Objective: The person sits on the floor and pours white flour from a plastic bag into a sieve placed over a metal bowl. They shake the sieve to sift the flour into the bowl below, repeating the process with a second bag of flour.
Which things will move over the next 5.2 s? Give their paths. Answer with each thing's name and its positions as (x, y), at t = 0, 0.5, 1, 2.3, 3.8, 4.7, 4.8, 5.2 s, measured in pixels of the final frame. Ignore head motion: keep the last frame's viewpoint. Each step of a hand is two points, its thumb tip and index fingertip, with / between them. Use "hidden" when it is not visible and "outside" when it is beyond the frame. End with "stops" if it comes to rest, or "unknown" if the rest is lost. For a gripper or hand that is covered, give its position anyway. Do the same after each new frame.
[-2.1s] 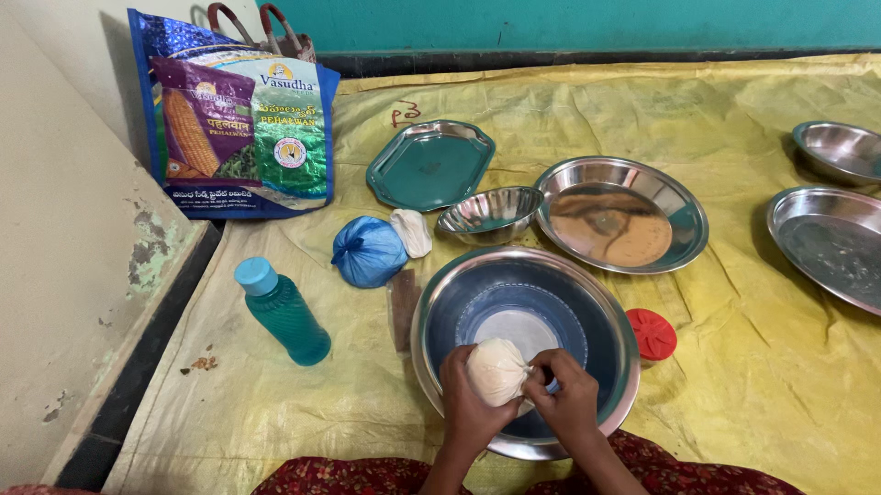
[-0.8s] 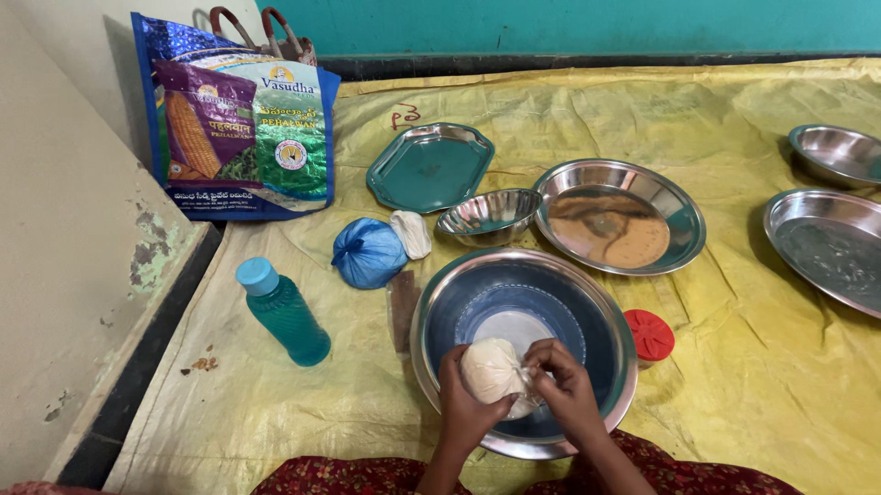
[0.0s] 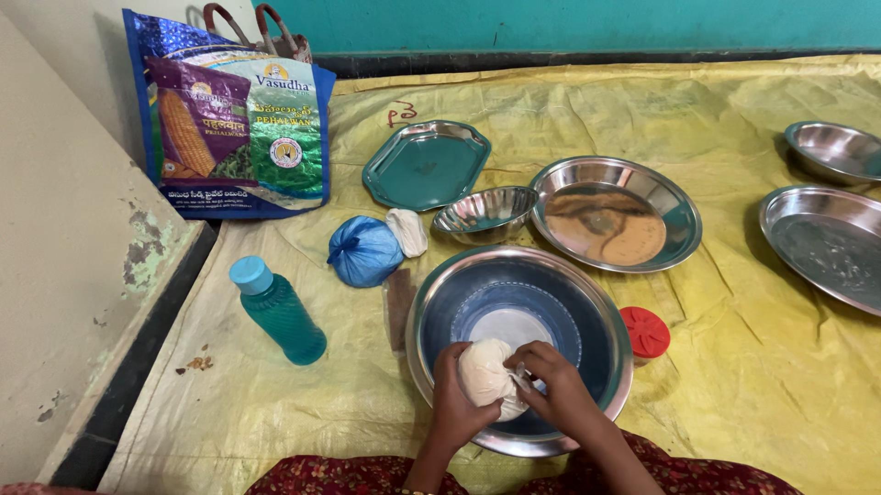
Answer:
clear plastic flour bag: (489, 375) (489, 376) (501, 373) (529, 369) (522, 360) (517, 357) (515, 351) (498, 338)
left hand: (502, 400)/(468, 343) (499, 402)/(472, 345) (504, 394)/(478, 337) (504, 358)/(497, 354) (507, 358)/(500, 353) (464, 331)/(452, 312) (464, 313)/(449, 300) (504, 286)/(493, 271)
right hand: (519, 387)/(509, 365) (516, 387)/(512, 366) (544, 357)/(538, 348) (557, 334)/(552, 334) (539, 320)/(535, 315) (574, 321)/(567, 315) (586, 315)/(580, 310) (536, 335)/(543, 305)

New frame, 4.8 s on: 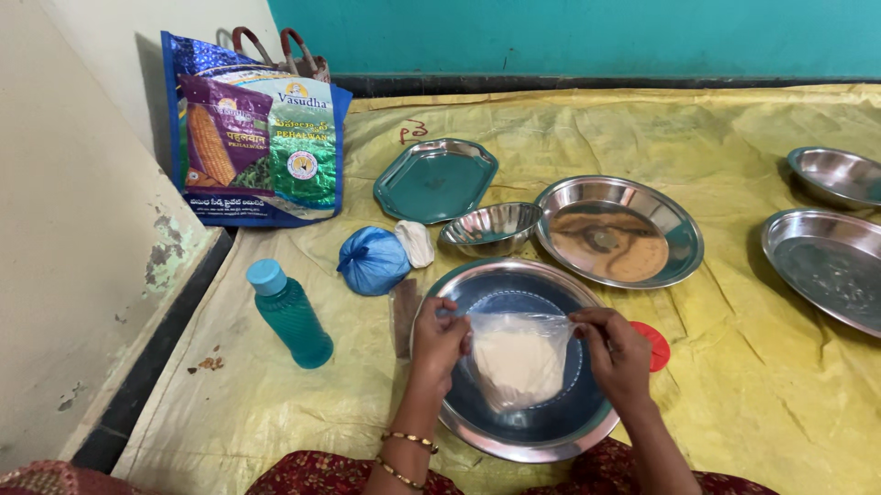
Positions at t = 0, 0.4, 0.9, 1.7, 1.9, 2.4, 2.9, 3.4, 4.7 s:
clear plastic flour bag: (518, 359) (501, 344) (522, 361) (524, 345) (510, 345) (438, 358) (411, 370) (397, 373) (385, 406)
blue plastic sieve: (518, 346) (518, 346) (518, 346) (518, 346) (518, 346) (518, 346) (547, 321) (857, 433) (408, 334)
left hand: (470, 320)/(455, 308) (508, 294)/(497, 280) (484, 313)/(487, 307) (474, 371)/(478, 358) (464, 357)/(457, 333) (409, 347)/(411, 339) (385, 366)/(387, 357) (370, 366)/(374, 360) (346, 371)/(318, 347)
right hand: (587, 325)/(580, 319) (537, 342)/(544, 313) (529, 327)/(530, 320) (530, 301)/(538, 297) (514, 305)/(518, 301) (548, 296)/(553, 285) (613, 332)/(628, 311) outside (605, 355)/(609, 362)

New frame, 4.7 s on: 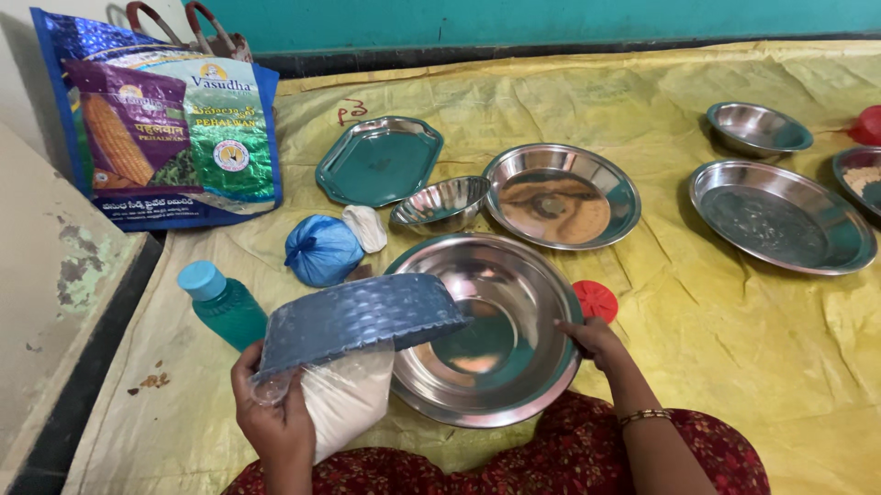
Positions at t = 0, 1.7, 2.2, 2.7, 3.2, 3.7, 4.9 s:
clear plastic flour bag: (344, 399) (328, 407) (344, 404) (359, 402) (418, 354) (423, 360) (477, 349)
blue plastic sieve: (361, 323) (344, 339) (360, 337) (388, 333) (491, 263) (475, 338) (484, 338)
left hand: (299, 369)/(265, 348) (276, 383)/(241, 357) (298, 376)/(273, 351) (318, 367)/(290, 335) (384, 340)/(359, 306) (401, 340)/(405, 331) (417, 376)/(417, 353)

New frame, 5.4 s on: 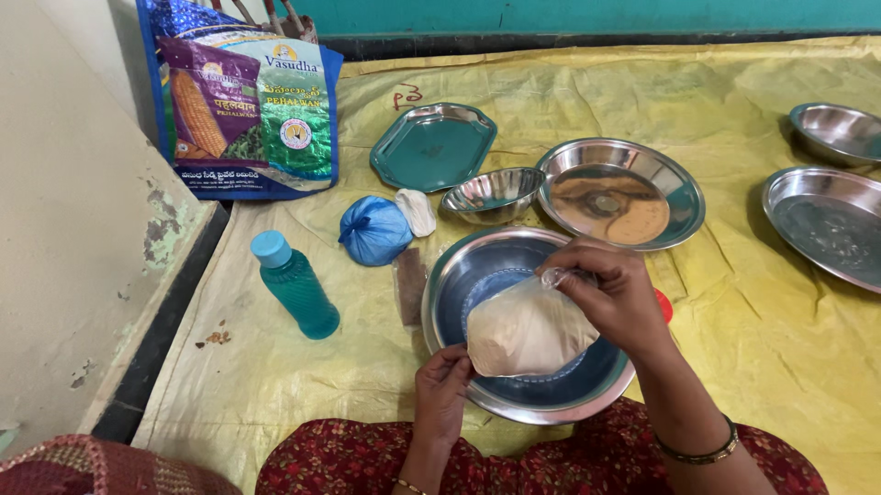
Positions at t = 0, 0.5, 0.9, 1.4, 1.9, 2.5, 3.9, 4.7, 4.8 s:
clear plastic flour bag: (529, 329) (508, 317) (500, 310) (505, 301) (534, 315) (524, 326) stops
left hand: (467, 358)/(471, 350) (440, 327)/(444, 324) (453, 291)/(455, 287) (474, 261)/(476, 261) (522, 264)/(521, 265) (487, 298)/(486, 295) (468, 331)/(464, 332) (296, 359)/(286, 357) (307, 363)/(273, 365)
right hand: (553, 278)/(545, 272) (579, 278)/(574, 269) (571, 296)/(573, 286) (570, 301)/(571, 293) (559, 310)/(560, 282) (539, 296)/(540, 293) (536, 308)/(536, 305) stops

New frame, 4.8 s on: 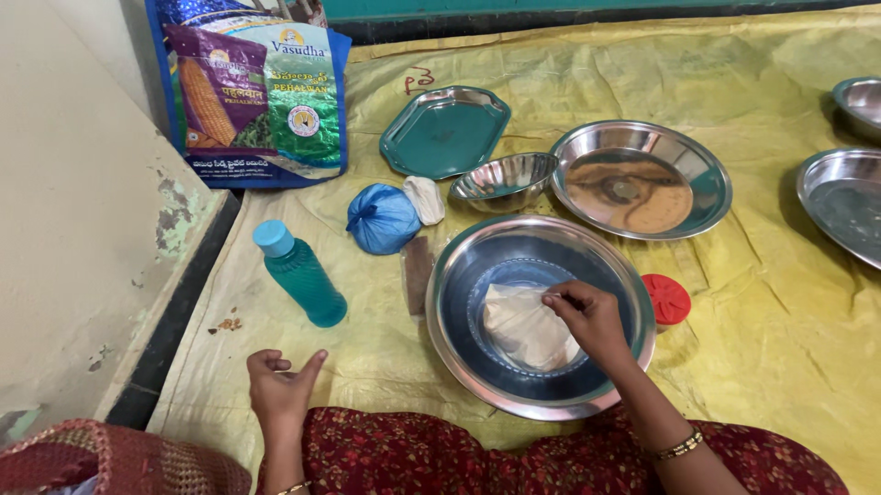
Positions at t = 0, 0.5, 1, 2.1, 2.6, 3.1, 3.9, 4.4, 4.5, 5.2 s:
clear plastic flour bag: (529, 326) (530, 329) (533, 315) (558, 298) (561, 302) (551, 303) (571, 309) (568, 311) (567, 313) (593, 301)
left hand: (316, 358)/(284, 359) (455, 334)/(447, 305) (503, 262)/(499, 262) (460, 285)/(461, 277) (529, 278)/(528, 275) (516, 306)/(518, 279) (485, 306)/(484, 287) (508, 319)/(501, 285) (509, 310)/(499, 286) (493, 298)/(469, 281)
right hand: (549, 300)/(549, 299) (558, 299)/(556, 296) (574, 271)/(571, 265) (595, 279)/(595, 272) (593, 286)/(603, 263) (594, 281)/(596, 274) (607, 280)/(609, 275) (618, 278)/(620, 273) (635, 281)/(637, 276) (664, 280)/(671, 271)

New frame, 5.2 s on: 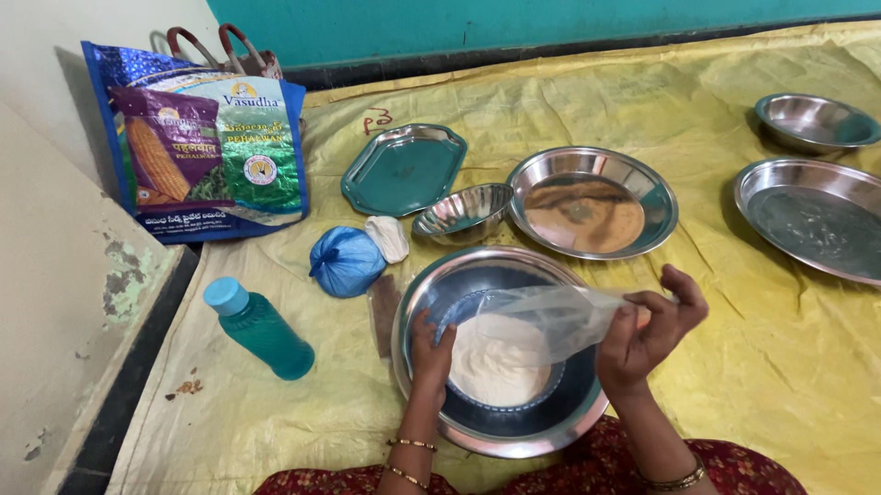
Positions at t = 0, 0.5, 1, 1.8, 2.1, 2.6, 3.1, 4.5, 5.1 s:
clear plastic flour bag: (545, 320) (524, 311) (505, 313) (478, 301) (489, 304) (459, 317) (478, 340) hidden hidden
left hand: (453, 324)/(429, 308) (464, 312)/(455, 292) (475, 313)/(461, 296) (446, 308)/(446, 301) (430, 305)/(420, 291) (400, 302)/(400, 295) (457, 351)/(454, 311) outside (413, 373)/(410, 362)
right hand: (604, 297)/(609, 288) (573, 291)/(576, 286) (557, 299)/(564, 276) (548, 312)/(546, 299) (564, 303)/(566, 288) (538, 316)/(548, 276) (511, 347)/(495, 327) (564, 315)/(574, 306) (542, 335)/(549, 335)

